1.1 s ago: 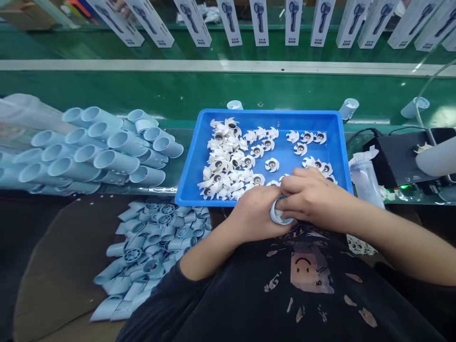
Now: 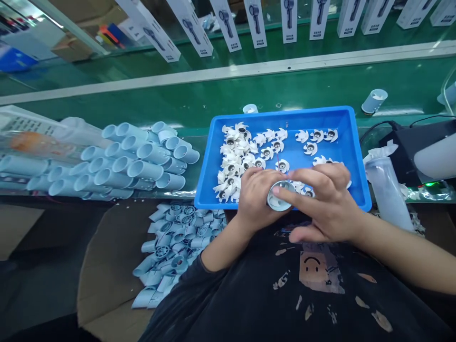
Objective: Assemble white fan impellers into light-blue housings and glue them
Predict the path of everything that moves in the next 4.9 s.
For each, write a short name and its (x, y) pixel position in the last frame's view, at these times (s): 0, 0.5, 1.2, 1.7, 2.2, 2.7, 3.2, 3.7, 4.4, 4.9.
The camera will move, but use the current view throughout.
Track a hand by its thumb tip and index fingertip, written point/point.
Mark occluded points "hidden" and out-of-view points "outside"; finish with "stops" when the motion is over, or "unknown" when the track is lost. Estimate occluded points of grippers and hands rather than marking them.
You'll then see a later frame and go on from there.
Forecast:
light-blue cylindrical housing: (281, 196) (291, 191) (291, 190) (291, 202) (289, 217) (316, 236) (309, 212) (290, 190) (287, 193) (278, 200)
white fan impeller: (280, 198) (291, 190) (289, 189) hidden hidden hidden hidden hidden (289, 197) hidden
left hand: (295, 194)/(287, 182) (313, 213)/(296, 175) (305, 203)/(297, 177) (301, 227)/(300, 191) (304, 232)/(299, 195) (332, 257)/(334, 235) (323, 231)/(325, 215) (295, 206)/(294, 170) (276, 195)/(291, 174) (293, 209)/(294, 190)
right hand: (291, 239)/(281, 196) (321, 175)/(291, 159) (299, 242)/(292, 200) (294, 210)/(292, 202) (309, 221)/(305, 220) (326, 235)/(322, 234) (314, 203)/(310, 212) (314, 206)/(306, 191) (299, 242)/(291, 195) (335, 159)/(298, 160)

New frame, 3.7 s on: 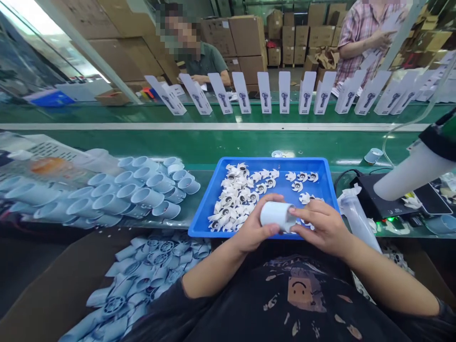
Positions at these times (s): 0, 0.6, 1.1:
light-blue cylindrical housing: (277, 216) (274, 219) (268, 226)
left hand: (280, 228)/(281, 201) (266, 220)/(279, 205) (280, 237)/(280, 217)
right hand: (294, 228)/(289, 217) (282, 257)/(278, 220) (311, 194)/(285, 195)

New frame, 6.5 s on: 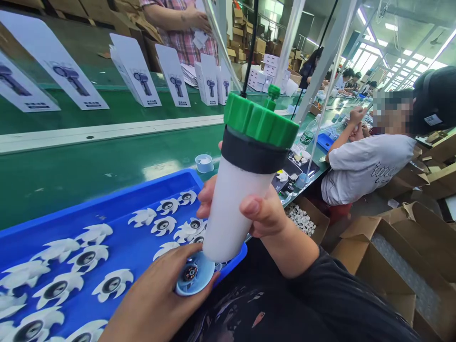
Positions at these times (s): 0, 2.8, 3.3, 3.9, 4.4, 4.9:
light-blue cylindrical housing: hidden hidden hidden (156, 305) (124, 318) (139, 320)
white fan impeller: hidden hidden (145, 309) (134, 315) (125, 320) hidden
white glue dispenser with green cap: (242, 181) (256, 166) stops

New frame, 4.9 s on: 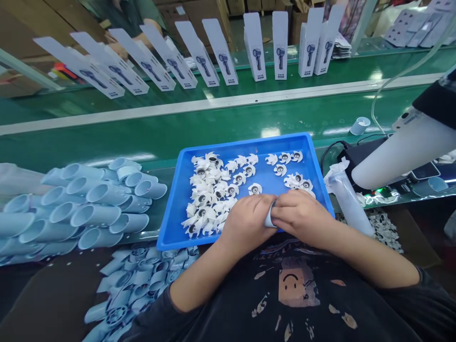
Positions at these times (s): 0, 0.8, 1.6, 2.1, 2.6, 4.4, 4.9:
light-blue cylindrical housing: (271, 216) (277, 202) (242, 200) (240, 190) (244, 193) (272, 222) (266, 221)
white fan impeller: hidden hidden (232, 197) hidden hidden (271, 224) (266, 222)
left hand: (278, 217)/(278, 205) (278, 209)/(276, 200) (234, 209)/(247, 184) (217, 179)/(259, 187) (226, 183)/(269, 179) (268, 224)/(280, 206) unknown
right hand: (270, 219)/(274, 220) (274, 203)/(275, 210) (271, 209)/(265, 193) (258, 218)/(250, 209) (261, 191)/(250, 193) (257, 249)/(254, 215) (258, 242)/(256, 216)

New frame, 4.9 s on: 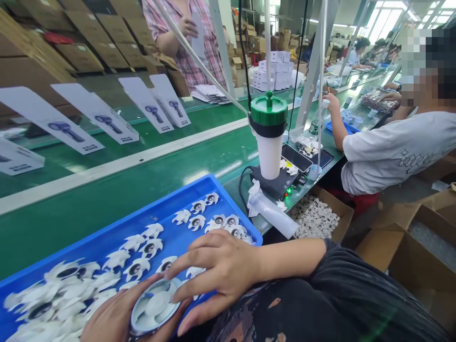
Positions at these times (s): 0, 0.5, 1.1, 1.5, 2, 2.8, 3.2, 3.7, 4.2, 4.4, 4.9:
light-blue cylindrical housing: (159, 311) (154, 315) (182, 277) (183, 280) (155, 292) (154, 208) (184, 268) (209, 243) (210, 254) (210, 257) (221, 249)
white fan impeller: (159, 312) (154, 314) (182, 276) (186, 278) (155, 292) (154, 207) hidden hidden hidden hidden hidden
right hand: outside/(164, 305) (175, 301)/(163, 258) (189, 293)/(169, 261) (186, 322)/(176, 281) (222, 275)/(206, 268) (237, 241)/(225, 236) (187, 273)/(192, 273) (202, 251)/(212, 256) (201, 259)/(214, 261) (199, 269)/(215, 265) unknown

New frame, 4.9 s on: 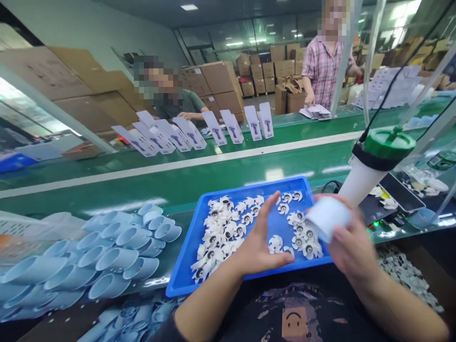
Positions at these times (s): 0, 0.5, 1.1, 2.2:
light-blue cylindrical housing: (308, 240) (321, 240) (161, 258) hidden
left hand: (296, 256)/(279, 197) (290, 256)/(300, 212) (168, 257)/(158, 248) (206, 341)/(215, 324)

